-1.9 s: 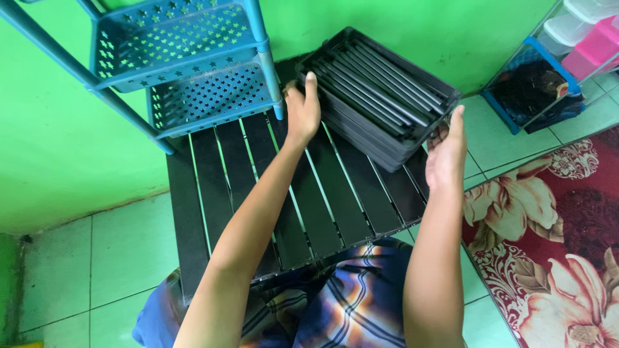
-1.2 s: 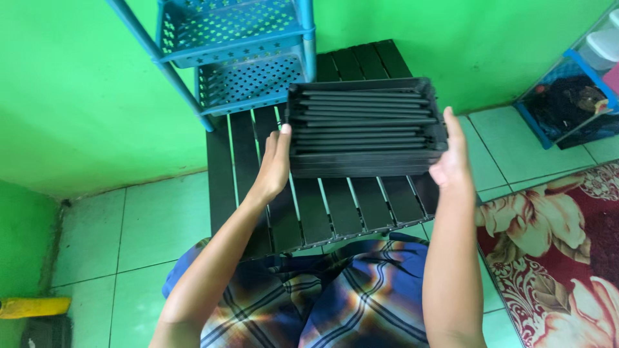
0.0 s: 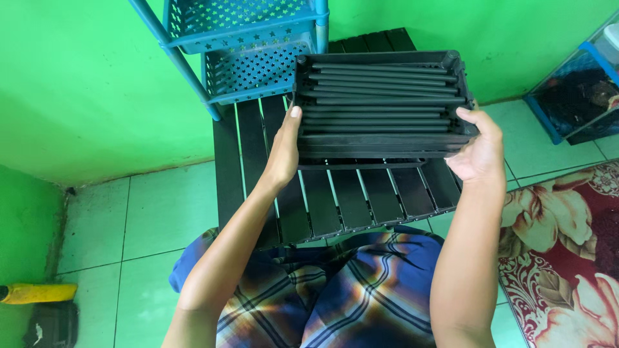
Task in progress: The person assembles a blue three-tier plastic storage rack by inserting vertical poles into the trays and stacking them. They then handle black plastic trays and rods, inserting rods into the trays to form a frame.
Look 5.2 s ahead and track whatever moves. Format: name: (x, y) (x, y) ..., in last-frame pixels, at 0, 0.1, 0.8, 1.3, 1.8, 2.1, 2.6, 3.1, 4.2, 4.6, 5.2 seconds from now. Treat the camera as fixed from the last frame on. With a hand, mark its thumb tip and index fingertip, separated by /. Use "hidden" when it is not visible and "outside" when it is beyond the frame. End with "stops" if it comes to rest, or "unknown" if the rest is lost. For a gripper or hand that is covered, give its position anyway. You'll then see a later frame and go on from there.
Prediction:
stack of black trays holding rods: (380, 103) (382, 104) (431, 80) (406, 73) (380, 62) (359, 53) stops
black perforated tray: (362, 162) (362, 162) (347, 140) (315, 161) (316, 159) (314, 160) (316, 157) (318, 156) (309, 152) (309, 152) (320, 155)
black plastic rod: hidden hidden hidden hidden hidden hidden hidden (388, 51) (328, 102) (338, 104) (342, 80)
left hand: (293, 111)/(293, 106) (299, 111)/(296, 104) (282, 145)/(274, 120) (255, 169)/(240, 139) (252, 167)/(241, 141) (250, 168)/(240, 142) (253, 143)/(244, 128) (249, 136)/(244, 127) (267, 122)/(270, 107) (276, 127)/(279, 120) (253, 135)/(248, 130)
right hand: (466, 112)/(453, 94) (467, 113)/(454, 97) (503, 113)/(497, 93) (442, 102)/(473, 90) (417, 105)/(427, 101) (393, 116)/(402, 119) (406, 89)/(418, 89) (434, 67)/(434, 67) (388, 93)/(391, 76) (387, 91)/(383, 84) (391, 101)/(392, 96)

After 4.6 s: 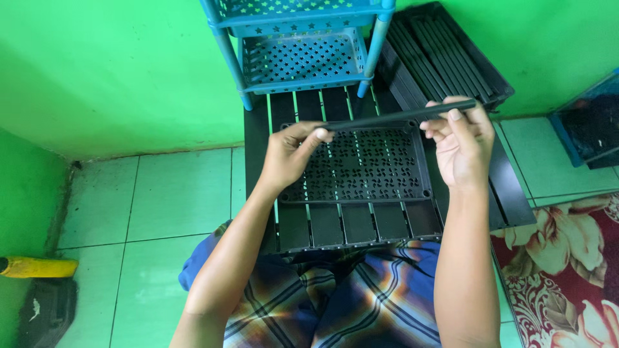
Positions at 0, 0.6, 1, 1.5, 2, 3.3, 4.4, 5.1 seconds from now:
black perforated tray: (355, 163) (358, 164) (333, 153) (343, 150) (333, 157) (307, 126) (319, 116) (310, 113)
black plastic rod: (397, 116) (396, 88) (394, 106) (367, 102) (366, 106) (427, 51) (438, 42) (431, 40)
left hand: (324, 132)/(327, 124) (290, 134)/(284, 127) (268, 108)/(275, 94) (282, 92)/(301, 82) (262, 95)/(293, 98) (317, 18)/(332, 41) (339, 41)/(341, 27) (330, 36)/(336, 27)
right hand: (455, 111)/(450, 101) (448, 119)/(450, 113) (450, 107)/(444, 107) (432, 110)/(415, 112) (428, 109)/(414, 109) (487, 61)/(485, 51) (447, 54)/(446, 33) (440, 49)/(470, 38)

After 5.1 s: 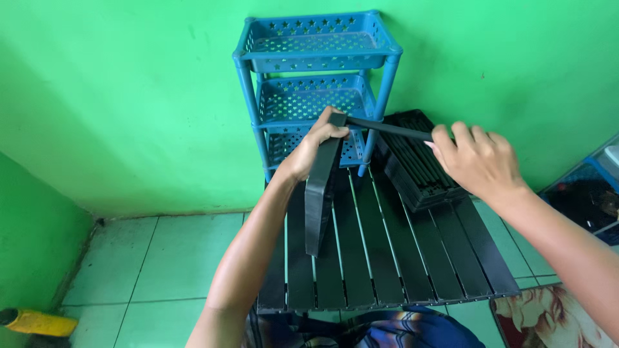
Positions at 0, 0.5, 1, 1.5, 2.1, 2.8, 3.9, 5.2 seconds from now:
black perforated tray: (323, 184) (328, 186) (328, 183) (326, 184) (326, 186) (323, 185) (321, 189) (314, 196)
black plastic rod: (418, 135) (419, 129) (417, 136) (425, 140) (414, 133) (411, 133) (409, 135) (364, 103)
left hand: (342, 129)/(346, 122) (344, 130)/(346, 123) (345, 134)/(344, 124) (345, 133)/(347, 126) (345, 134)/(343, 129) (339, 134)/(338, 125) (337, 132)/(337, 130) (287, 142)/(299, 124)
right hand: (425, 143)/(447, 137) (422, 139)/(447, 130) (422, 144)/(445, 139) (404, 142)/(429, 134) (398, 140)/(419, 132) (416, 143)/(439, 145) (408, 144)/(432, 138) (457, 165)/(454, 166)

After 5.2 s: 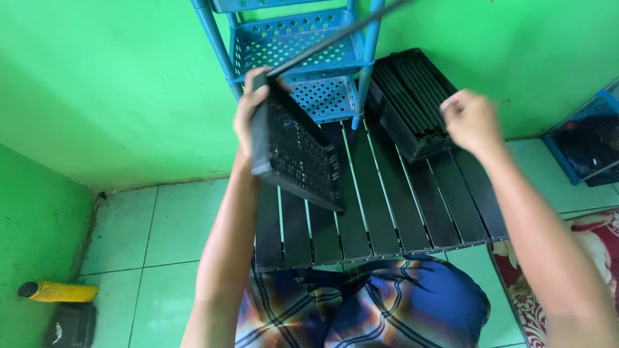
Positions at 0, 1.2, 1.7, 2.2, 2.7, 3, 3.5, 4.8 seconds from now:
black perforated tray: (296, 148) (302, 164) (317, 151) (325, 156) (328, 156) (330, 156) (334, 151) (338, 132)
black plastic rod: (339, 36) (329, 54) (385, 47) (395, 46) (397, 48) (406, 50) (408, 43) (433, 44)
black plastic rod: hidden (509, 92) (478, 128) (444, 158) (441, 159) (446, 152) (438, 141) (447, 125)
left hand: (258, 90)/(271, 70) (263, 111)/(270, 91) (297, 87)/(288, 65) (316, 116)/(314, 78) (314, 109)/(331, 92) (318, 118)/(333, 93) (336, 127)/(340, 124) (339, 110)/(351, 96)
right hand: (450, 103)/(447, 104) (449, 136)/(454, 122) (407, 142)/(397, 138) (373, 155)/(371, 143) (384, 159)/(379, 146) (381, 154)/(378, 143) (379, 146)/(374, 136) (488, 133)/(487, 109)

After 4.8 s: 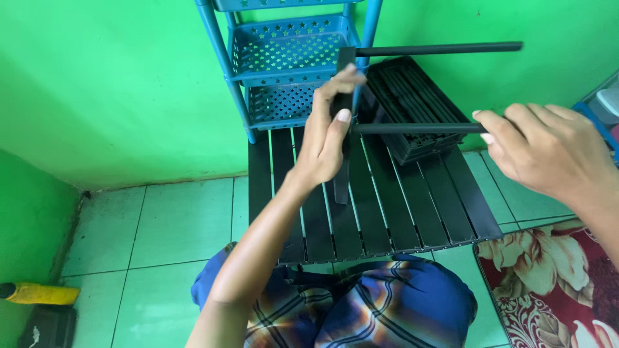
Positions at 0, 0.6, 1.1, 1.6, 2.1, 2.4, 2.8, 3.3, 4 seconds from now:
black plastic rod: (438, 48) (429, 47) (428, 48) (428, 54) (425, 55) (427, 55) (422, 51) (424, 57) (430, 54)
black plastic rod: (447, 128) (440, 131) (438, 129) (436, 134) (435, 130) stops
left hand: (347, 109)/(357, 96) (346, 110)/(356, 109) (349, 109)/(359, 105) (346, 109)/(358, 104) (344, 108)/(360, 98) stops
right hand: (486, 136)/(485, 113) (464, 142)/(467, 132) (451, 141)/(461, 131) (440, 140)/(452, 125) (436, 141)/(445, 129) (421, 135)/(439, 123) (437, 142)/(453, 122) (436, 139)/(460, 131) (441, 143)/(464, 129)

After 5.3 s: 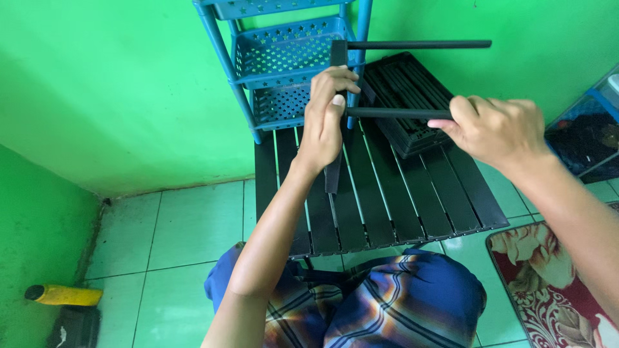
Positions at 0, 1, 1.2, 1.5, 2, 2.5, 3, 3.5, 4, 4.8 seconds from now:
black perforated tray: (336, 118) (338, 118) (336, 119) (335, 115) (335, 115) (334, 118) (331, 117) (332, 119) (314, 138) (343, 172)
black plastic rod: (419, 44) (421, 45) (414, 44) (418, 37) (419, 38) (413, 40) (408, 37) (415, 39) (311, 42) (275, 100)
black plastic rod: (428, 114) (429, 114) (426, 113) (426, 112) (427, 111) (424, 109) (419, 107) (423, 111) (339, 81) (270, 161)
left hand: (341, 99)/(355, 90) (341, 99)/(356, 91) (338, 99)/(353, 91) (335, 98)/(350, 90) (333, 99)/(348, 91) (332, 101)/(347, 93) (331, 100)/(345, 91) (330, 102)/(344, 94) (255, 126)/(275, 113) (268, 174)/(277, 163)
right hand: (433, 124)/(468, 114) (430, 128)/(454, 114) (432, 128)/(461, 112) (431, 126)/(460, 121) (432, 117)/(457, 105) (427, 119)/(442, 96) (426, 123)/(440, 99) (425, 120)/(453, 114) (468, 121)/(455, 146) (402, 180)/(405, 169)

